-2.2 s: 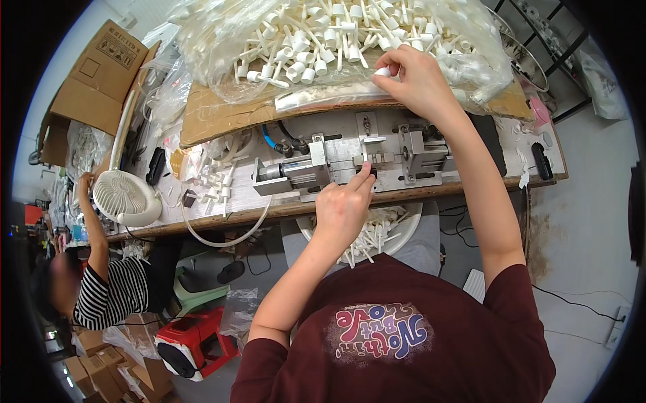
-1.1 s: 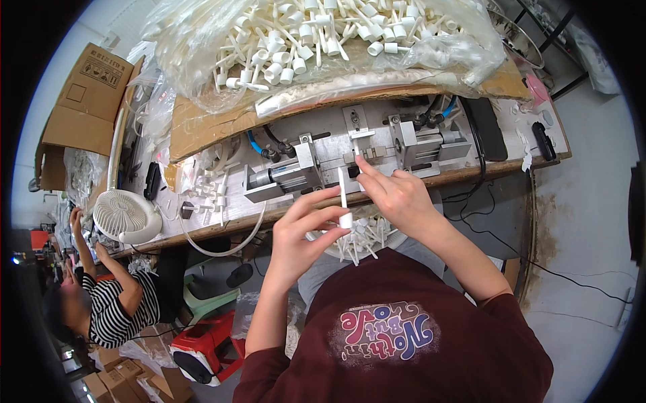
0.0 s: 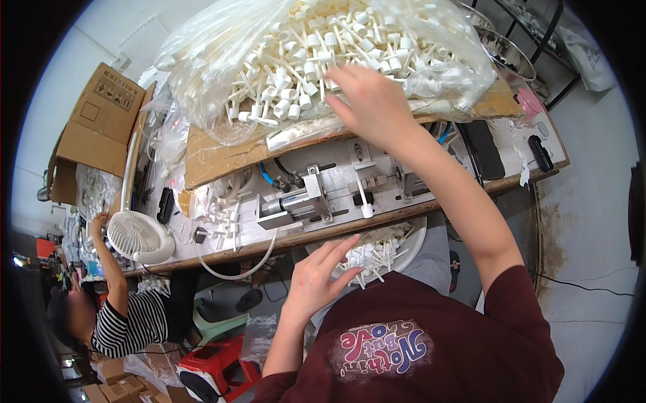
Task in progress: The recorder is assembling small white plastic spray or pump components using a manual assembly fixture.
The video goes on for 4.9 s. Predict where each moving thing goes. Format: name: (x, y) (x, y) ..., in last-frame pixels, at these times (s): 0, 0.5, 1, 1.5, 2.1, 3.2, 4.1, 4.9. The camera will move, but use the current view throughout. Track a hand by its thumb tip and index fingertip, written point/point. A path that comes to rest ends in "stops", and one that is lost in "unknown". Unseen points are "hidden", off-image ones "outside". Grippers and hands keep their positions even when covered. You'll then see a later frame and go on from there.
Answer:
white plastic cap with stem: hidden (330, 68) (382, 99) (373, 204) (360, 182) hidden hidden hidden
white plastic cap with stem: hidden hidden (338, 99) (339, 111) (342, 129) (367, 200) hidden hidden
white plastic cap with stem: hidden hidden hidden hidden hidden (387, 153) (359, 182) hidden
white plastic cap with stem: hidden hidden hidden hidden hidden hidden (329, 95) (364, 186)
left hand: (356, 271)/(356, 237) (353, 222)/(356, 207) (348, 106)/(332, 100) (344, 95)/(332, 85) (353, 161)/(349, 138) (359, 189)/(356, 176) (318, 108)/(316, 101) (368, 218)/(369, 203)
right hand: (326, 105)/(327, 78) (335, 77)/(324, 58) (389, 99)/(373, 87) (378, 228)/(379, 215) (369, 215)/(370, 207) (391, 179)/(388, 159) (368, 215)/(369, 207) (376, 81)/(373, 71)

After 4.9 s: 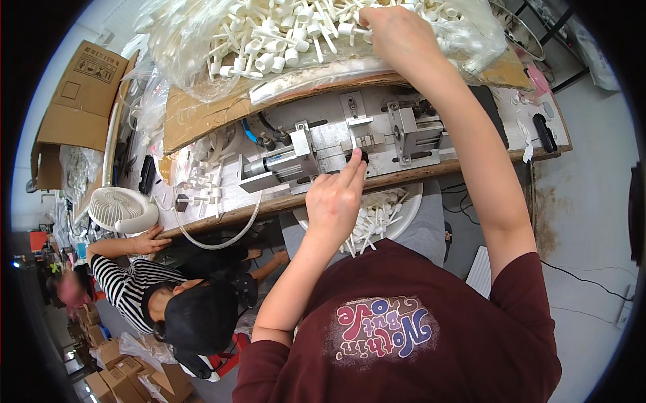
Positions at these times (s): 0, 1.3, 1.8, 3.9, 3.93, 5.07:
white plastic cap with stem: (359, 18) (355, 140) (363, 195) hidden hidden hidden
white plastic cap with stem: hidden hidden hidden (338, 167) (338, 168) (357, 183)
left hand: (360, 181)/(362, 164) (313, 48)/(299, 38) (351, 181)/(356, 162) (343, 190)/(340, 171) (343, 192)/(339, 172) (321, 63)/(321, 54)
right hand: (373, 35)/(370, 24) (362, 177)/(366, 171) (302, 22)/outside (363, 180)/(356, 163) (362, 177)/(355, 160) (378, 186)/(375, 178)

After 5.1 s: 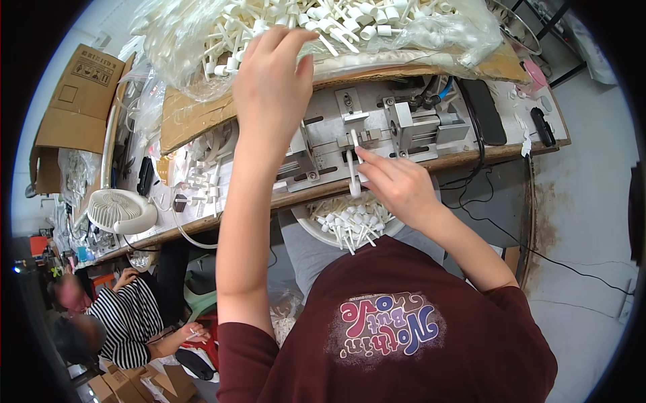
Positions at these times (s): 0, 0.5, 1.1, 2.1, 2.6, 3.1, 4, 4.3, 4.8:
white plastic cap with stem: hidden hidden (338, 151) (351, 174) hidden hidden hidden hidden hidden
white plastic cap with stem: hidden hidden (341, 30) (343, 117) (350, 136) (352, 151) hidden hidden hidden
white plastic cap with stem: hidden hidden hidden (382, 137) (402, 133) (370, 149) (354, 159) hidden hidden
white plastic cap with stem: hidden hidden hidden hidden hidden hidden (313, 122) (353, 150) (356, 152)
white plastic cap with stem: hidden hidden hidden hidden hidden hidden hidden (340, 23) (353, 76)
left hand: (314, 58)/(314, 49) (343, 17)/(339, 17) (347, 181)/(340, 157) (356, 145)/(355, 119) (355, 174)/(357, 156) (334, 88)/(333, 79) (336, 145)/(317, 123) (360, 181)/(358, 163) (366, 168)/(358, 141)
right hand: (374, 179)/(371, 171) (369, 169)/(365, 157) (343, 36)/(348, 19) (366, 144)/(358, 126) (402, 143)/(398, 120) (380, 178)/(379, 163) (359, 59)/(354, 42) (350, 31)/(341, 15) (359, 110)/(366, 88)

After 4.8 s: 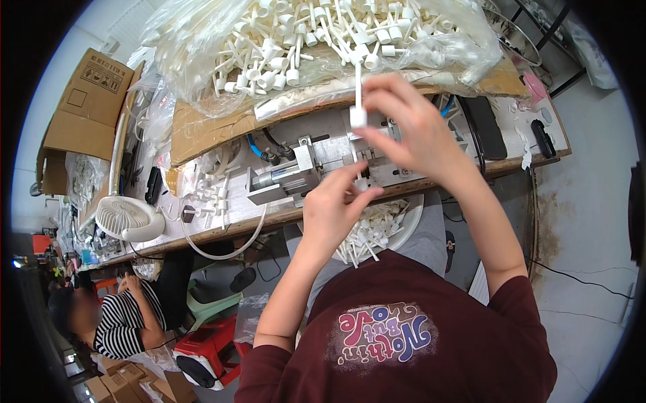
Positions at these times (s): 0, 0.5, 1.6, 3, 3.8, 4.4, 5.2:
white plastic cap with stem: (358, 101) (351, 168) hidden hidden hidden hidden hidden
white plastic cap with stem: hidden (370, 59) (353, 152) hidden hidden hidden hidden
white plastic cap with stem: hidden hidden hidden (365, 102) (356, 164) hidden hidden
white plastic cap with stem: hidden hidden hidden hidden (333, 92) (355, 156) (354, 211)
white plastic cap with stem: hidden hidden hidden hidden hidden (375, 44) (425, 49)
left hand: (370, 188)/(363, 163) (356, 194)/(354, 172) (352, 61)/(356, 44) (348, 154)/(337, 138) (342, 121)/(337, 99) (361, 194)/(363, 179) (353, 122)/(340, 98)
right hand: (364, 134)/(371, 112) (367, 67)/(374, 54) (369, 192)/(365, 183) (368, 133)/(370, 111) (360, 184)/(364, 167) (379, 52)/(376, 37) (410, 54)/(408, 36)

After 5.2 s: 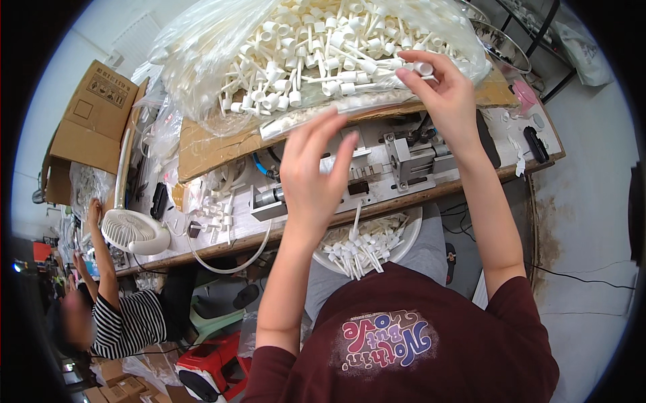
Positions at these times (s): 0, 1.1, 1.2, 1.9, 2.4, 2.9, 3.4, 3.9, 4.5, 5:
white plastic cap with stem: (416, 69) (353, 169) (353, 171) hidden hidden hidden hidden hidden hidden hidden
white plastic cap with stem: hidden (329, 125) (326, 139) (353, 171) (359, 186) hidden hidden hidden hidden hidden
white plastic cap with stem: hidden hidden hidden (352, 96) (374, 181) (353, 170) (358, 214) hidden hidden hidden
white plastic cap with stem: hidden hidden hidden hidden hidden hidden (357, 165) (354, 170) (362, 205) hidden
white plastic cap with stem: hidden hidden hidden hidden hidden hidden (364, 64) (351, 66) (357, 119) (359, 188)
white plastic cap with stem: hidden hidden hidden hidden hidden hidden hidden hidden (352, 60) (390, 114)
white plastic cap with stem: hidden hidden hidden hidden hidden hidden hidden hidden (381, 80) (408, 127)
left hand: (352, 140)/(340, 119) (341, 151)/(334, 129) (342, 168)/(333, 145) (359, 208)/(361, 193) (351, 179)/(344, 164) (349, 96)/(341, 82) (362, 192)/(360, 170) (362, 208)/(363, 193) (358, 171)/(339, 138) (364, 213)/(363, 197)
right hand: (403, 74)/(400, 57) (366, 209)/(365, 202) (367, 208)/(366, 201) (345, 105)/(364, 94) (388, 208)/(382, 192) (371, 206)/(368, 200) (376, 75)/(367, 54) (361, 74)/(356, 60) (381, 89)/(373, 73) (409, 139)/(402, 122)

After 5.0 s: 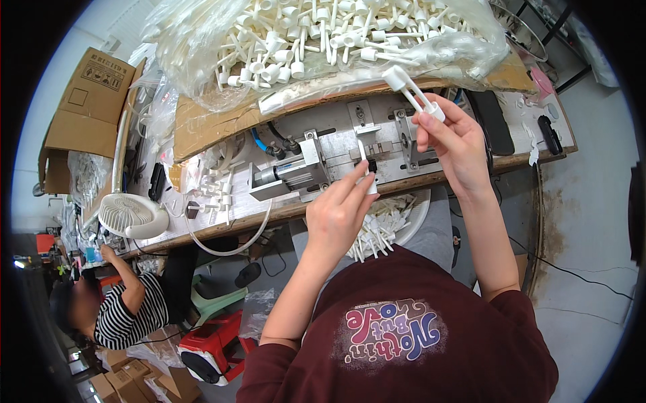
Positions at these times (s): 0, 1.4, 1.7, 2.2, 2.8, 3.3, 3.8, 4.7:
white plastic cap with stem: (404, 89) (362, 151) (366, 168) hidden hidden hidden hidden hidden
white plastic cap with stem: (426, 103) (436, 150) (398, 169) (361, 146) (364, 209) hidden hidden hidden
white plastic cap with stem: hidden hidden hidden hidden (338, 58) (371, 163) (360, 146) hidden
white plastic cap with stem: hidden hidden hidden hidden (322, 55) (337, 135) (322, 154) (362, 152)
left hand: (371, 194)/(371, 176) (369, 188)/(370, 173) (362, 124)/(356, 106) (354, 50)/(354, 32) (324, 65)/(320, 55) (332, 156)/(323, 129) (331, 186)/(319, 156) (365, 193)/(366, 176)
right hand: (423, 116)/(415, 98) (428, 175)/(427, 153) (397, 199)/(396, 175) (372, 186)/(369, 176) (360, 100)/(365, 75) (381, 193)/(375, 174) (376, 187)/(377, 182) (381, 50)/(373, 41)

